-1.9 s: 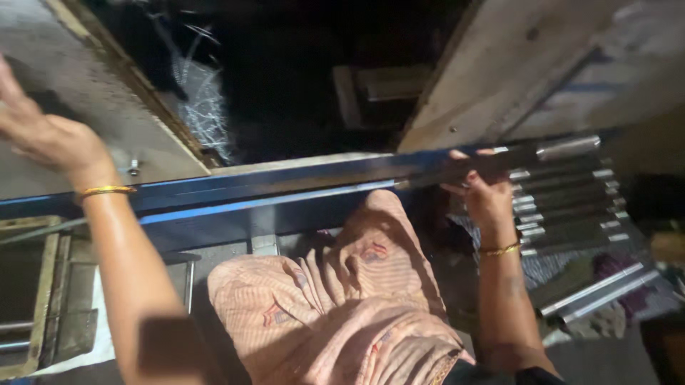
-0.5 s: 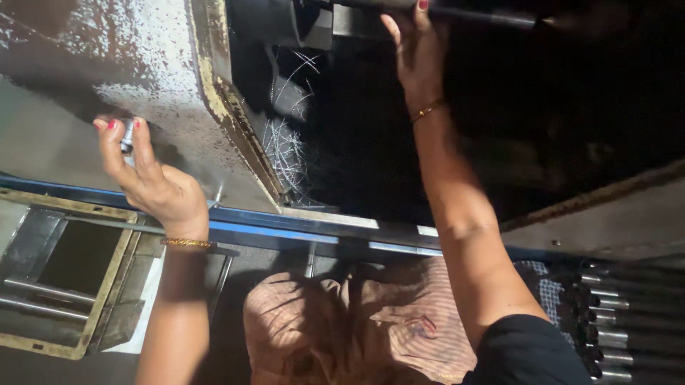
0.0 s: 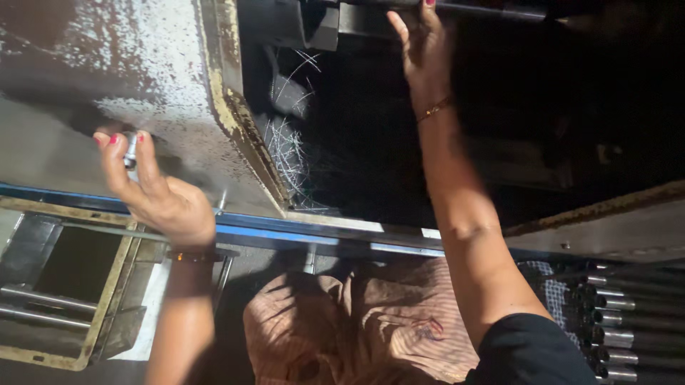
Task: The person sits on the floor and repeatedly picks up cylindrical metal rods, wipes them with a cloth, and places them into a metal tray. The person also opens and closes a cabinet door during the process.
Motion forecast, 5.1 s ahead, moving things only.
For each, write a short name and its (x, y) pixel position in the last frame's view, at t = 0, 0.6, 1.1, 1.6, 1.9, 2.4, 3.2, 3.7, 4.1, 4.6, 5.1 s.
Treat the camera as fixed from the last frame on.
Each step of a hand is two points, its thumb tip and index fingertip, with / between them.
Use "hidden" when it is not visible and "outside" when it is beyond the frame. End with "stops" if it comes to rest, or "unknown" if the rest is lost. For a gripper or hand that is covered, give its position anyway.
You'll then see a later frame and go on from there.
dark metal rod with shiny ends: (441, 6) (448, 10) (461, 28) hidden hidden hidden (485, 42) stops
sliding machine door with metal handle: (118, 112) (99, 120) (78, 153) (99, 169) (107, 169) (120, 167) (154, 142) (155, 154) (156, 152) (135, 158) (126, 152)
left hand: (146, 173)/(142, 132) (143, 173)/(141, 137) (142, 175)/(134, 142) (138, 181)/(130, 146) (139, 180)/(133, 145) (141, 179)/(134, 148) (148, 188)/(143, 146) (149, 193)/(142, 149) (148, 190)/(143, 146) (149, 181)/(143, 145) (150, 183)/(143, 143)
right hand: outside outside outside (429, 73)/(419, 56) (425, 111)/(416, 90) (580, 165)/(590, 155) outside outside outside outside outside

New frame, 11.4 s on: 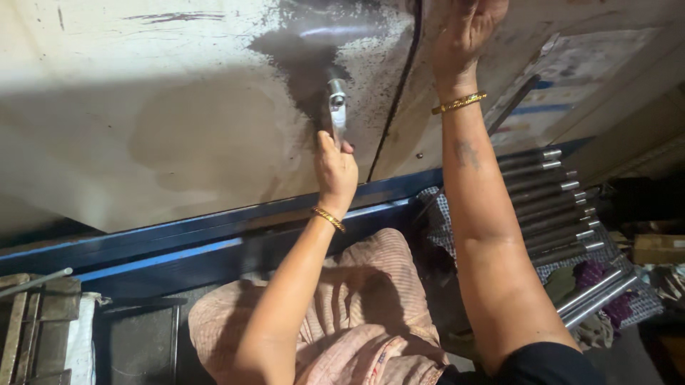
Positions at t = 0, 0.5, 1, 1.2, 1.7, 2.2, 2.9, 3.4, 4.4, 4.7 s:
sliding machine door with metal handle: (214, 112) (242, 110) (311, 159) stops
grey and pink wiping cloth: (595, 329) (595, 329) (595, 329) (595, 329) (595, 329) (595, 329) (595, 329) (594, 338) (583, 327) (618, 321)
left hand: (340, 150)/(338, 138) (353, 137)/(353, 117) (332, 179)/(330, 148) (328, 190)/(334, 173) (421, 248)/(437, 235) (428, 258)/(445, 248) (430, 268)/(446, 262) (432, 272)/(448, 266) (472, 295)/(492, 296) (476, 301)/(495, 301)

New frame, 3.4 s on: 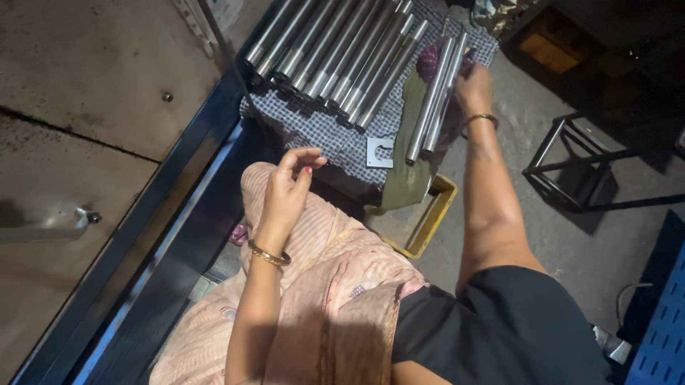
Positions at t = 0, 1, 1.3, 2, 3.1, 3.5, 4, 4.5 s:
grey and pink wiping cloth: (455, 115) (442, 116) (451, 102) (436, 71) (257, 157) (268, 200) (254, 183) (238, 176)
left hand: (310, 168)/(318, 152) (353, 159)/(368, 146) (362, 159)/(374, 146) (351, 153)/(359, 132) (213, 116)/(203, 93) (217, 149)/(252, 102) (230, 146)/(246, 121) (220, 154)/(215, 128)
right hand: (449, 71)/(463, 59) (444, 85)/(449, 80) (466, 56)/(466, 61) (478, 28)/(476, 17) (321, 112)/(304, 98) (245, 157)/(250, 93) (257, 123)/(239, 122) (242, 193)/(228, 132)

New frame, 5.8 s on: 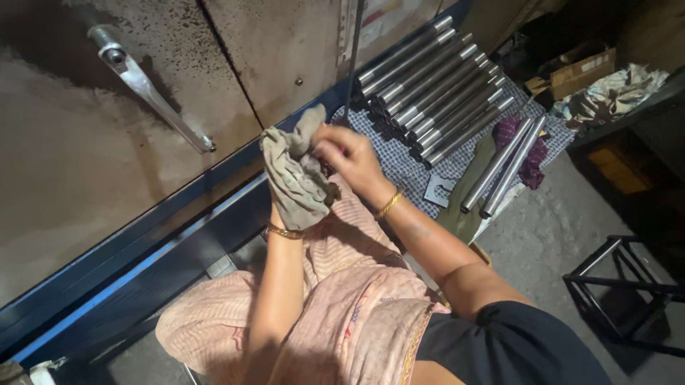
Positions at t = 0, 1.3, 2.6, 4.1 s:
grey and pink wiping cloth: (296, 171) (277, 178) (268, 175) (214, 209)
polished steel rod: (514, 167) (514, 167) (517, 163) (95, 291)
left hand: (277, 140)/(303, 118) (250, 154)/(278, 133) (247, 157)/(268, 133) (180, 200)/(180, 193)
right hand: (319, 145)/(314, 134) (338, 81)/(346, 63) (479, 194)/(490, 194) (264, 236)/(265, 233)

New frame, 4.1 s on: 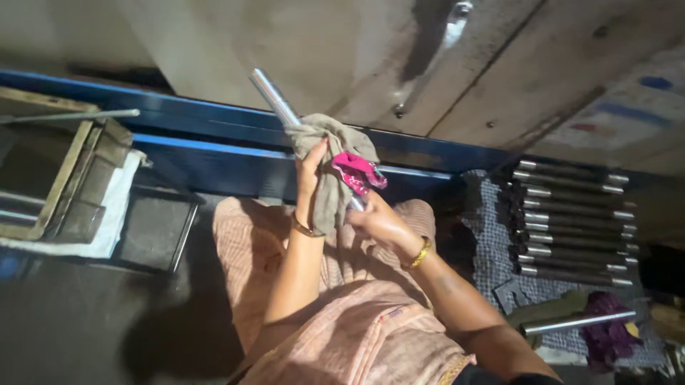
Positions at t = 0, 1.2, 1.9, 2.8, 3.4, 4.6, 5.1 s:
grey and pink wiping cloth: (334, 166) (242, 144) (344, 151) (376, 184) (342, 227) (365, 182) (354, 212)
polished steel rod: (312, 144) (342, 171) (322, 136) (322, 110) (284, 164) (277, 169) (293, 170)
left hand: (321, 139)/(325, 135) (214, 117)/(237, 110) (348, 145)/(345, 133) (362, 178)/(358, 112) (241, 141)/(260, 160) (223, 150)/(245, 167) (254, 158)/(266, 171)
right hand: (346, 217)/(348, 215) (386, 251)/(384, 229) (434, 175)/(389, 167) (362, 214)/(369, 188) (344, 239)/(336, 220) (369, 239)/(370, 197) (356, 228)/(361, 211)

